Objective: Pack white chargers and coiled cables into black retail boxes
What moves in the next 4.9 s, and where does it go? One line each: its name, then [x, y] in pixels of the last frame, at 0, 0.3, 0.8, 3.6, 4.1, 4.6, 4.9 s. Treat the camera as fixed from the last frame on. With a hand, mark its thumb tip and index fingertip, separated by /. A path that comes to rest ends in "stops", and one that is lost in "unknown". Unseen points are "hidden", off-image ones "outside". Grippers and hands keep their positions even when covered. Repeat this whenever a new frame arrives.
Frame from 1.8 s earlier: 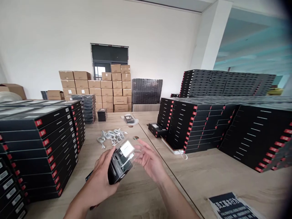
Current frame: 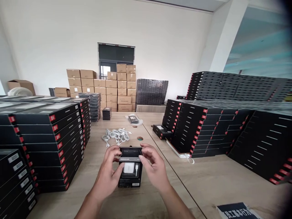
black retail box: [130, 169] [130, 170] [131, 172] outside stops
clear tray with charger and cable: [130, 168] [130, 170] [131, 172] outside hidden hidden hidden
black retail box: [162, 130] [162, 130] [162, 130] [162, 130] [158, 128] [138, 129] [108, 160]
left hand: [122, 161]/[122, 153] [121, 161]/[121, 156] [120, 160]/[125, 156] [118, 167]/[119, 162] [126, 172]/[123, 159] [122, 161]/[117, 153] [100, 150]/[106, 148]
right hand: [141, 156]/[141, 153] [139, 159]/[141, 160] [138, 156]/[136, 156] outside [158, 132]/[160, 126] [141, 134]/[141, 132] [107, 178]/[107, 159]

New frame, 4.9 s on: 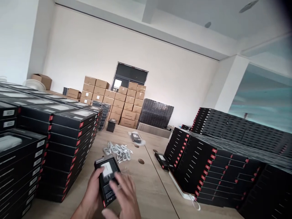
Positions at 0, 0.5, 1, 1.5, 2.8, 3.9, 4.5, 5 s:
black retail box: [109, 179] [118, 179] [113, 187] [115, 188] [87, 197] stops
clear tray with white charger: hidden hidden hidden hidden [125, 209] outside stops
coiled white cable: hidden hidden hidden hidden hidden [124, 188] [132, 187] [128, 181]
left hand: [106, 166]/[111, 165] [124, 173]/[107, 155] [119, 204]/[136, 175] [117, 201]/[131, 172] outside/[134, 197] [127, 185]/[129, 185] [132, 185]/[132, 191] [127, 177]/[127, 182]
right hand: [109, 202]/[112, 179] [119, 197]/[121, 177] [130, 197]/[126, 177] [138, 189]/[136, 176] [132, 167]/[132, 168] [131, 182]/[127, 177] [141, 179]/[139, 183] [138, 179]/[136, 186]

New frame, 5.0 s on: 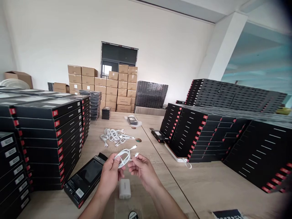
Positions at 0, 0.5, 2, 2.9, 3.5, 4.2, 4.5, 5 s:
coiled white cable: [124, 158] [128, 165] [126, 167] [126, 170] [124, 169] [131, 165] stops
left hand: [122, 155]/[123, 159] [127, 159]/[127, 167] [129, 160]/[128, 163] [130, 166]/[131, 159] [131, 165]/[131, 161] [131, 163]/[128, 164] [132, 165]/[134, 169] [127, 160]/[126, 171]
right hand: [132, 155]/[132, 160] [127, 167]/[128, 172] [131, 159]/[130, 161] [135, 171]/[135, 174] [130, 162]/[125, 159] [133, 154]/[130, 157] [139, 153]/[132, 152] [140, 154]/[141, 153]

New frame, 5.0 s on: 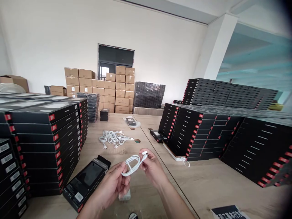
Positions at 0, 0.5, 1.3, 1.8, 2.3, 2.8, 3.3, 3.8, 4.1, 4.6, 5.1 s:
clear tray with white charger: [125, 198] [125, 198] [125, 198] [125, 198] [125, 198] [125, 198] [131, 177] [125, 157] [118, 153] [118, 157] [111, 152]
coiled white cable: [131, 165] [129, 165] [127, 164] [126, 164] [128, 164] [145, 163] [148, 160] [130, 166] [123, 163] [122, 169] [118, 162]
left hand: [125, 161]/[125, 172] [132, 170]/[124, 173] [130, 170]/[128, 173] [130, 167]/[130, 167] [129, 164]/[130, 167] [127, 176]/[119, 183] [123, 183]/[122, 185] [126, 163]/[121, 157] [120, 160]/[116, 153] [123, 161]/[119, 156] [117, 162]/[116, 150]
right hand: [138, 154]/[139, 154] [134, 160]/[135, 164] [131, 162]/[129, 164] [130, 159]/[125, 160] [137, 154]/[132, 154] [147, 148]/[144, 153] [151, 147]/[149, 151] [134, 156]/[131, 149] [135, 156]/[130, 147] [126, 162]/[123, 153] [132, 156]/[129, 154]

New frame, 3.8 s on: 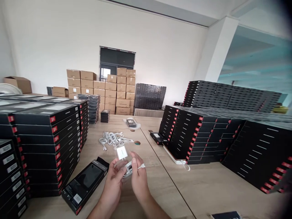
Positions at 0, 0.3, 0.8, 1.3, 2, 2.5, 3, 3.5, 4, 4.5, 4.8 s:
clear tray with white charger: [123, 159] [117, 155] [117, 159] [110, 154] [115, 156] [115, 164] [120, 171] [116, 173] [112, 173] [113, 172] [111, 169]
coiled white cable: [129, 168] [121, 165] [121, 171] [117, 164] [121, 168] [121, 174] [124, 184] [119, 186] [115, 184] [117, 183] [113, 179]
left hand: [125, 165]/[120, 159] [119, 162]/[115, 154] [122, 163]/[118, 158] [115, 164]/[115, 152] [119, 165]/[117, 151] [116, 162]/[114, 150] [125, 169]/[124, 158] [120, 169]/[120, 159] [113, 169]/[115, 153] [113, 170]/[115, 153] [108, 167]/[110, 149]
right hand: [133, 158]/[130, 151] [134, 158]/[129, 149] [124, 164]/[122, 155] [130, 159]/[128, 156] [134, 155]/[132, 152] [132, 157]/[133, 154] [129, 161]/[124, 159] [126, 168]/[120, 160] [124, 173]/[117, 156] [124, 167]/[117, 156] [117, 176]/[117, 161]

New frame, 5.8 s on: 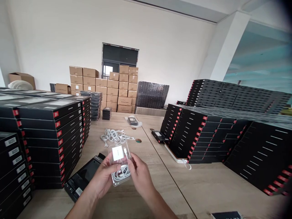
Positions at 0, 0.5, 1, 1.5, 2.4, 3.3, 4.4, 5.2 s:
black retail box: [85, 178] [85, 178] [85, 178] [85, 178] [85, 178] [85, 178] [88, 180] [107, 167]
clear tray with white charger: [120, 162] [119, 165] [125, 162] [120, 160] [114, 162] [117, 165] [127, 166] [133, 149]
coiled white cable: [121, 173] [121, 177] [127, 174] [120, 172] [116, 174] [118, 176] [123, 175] [126, 151]
left hand: [123, 166]/[122, 152] [122, 169]/[122, 157] [127, 169]/[121, 152] [121, 158]/[116, 152] [119, 155]/[111, 150] [119, 164]/[119, 154] [102, 175]/[101, 159] [112, 173]/[116, 149]
right hand: [129, 159]/[126, 154] [129, 162]/[124, 157] [135, 154]/[132, 151] [123, 168]/[120, 165] [119, 172]/[115, 167] [124, 163]/[121, 156] [139, 153]/[137, 147] [146, 149]/[148, 143]

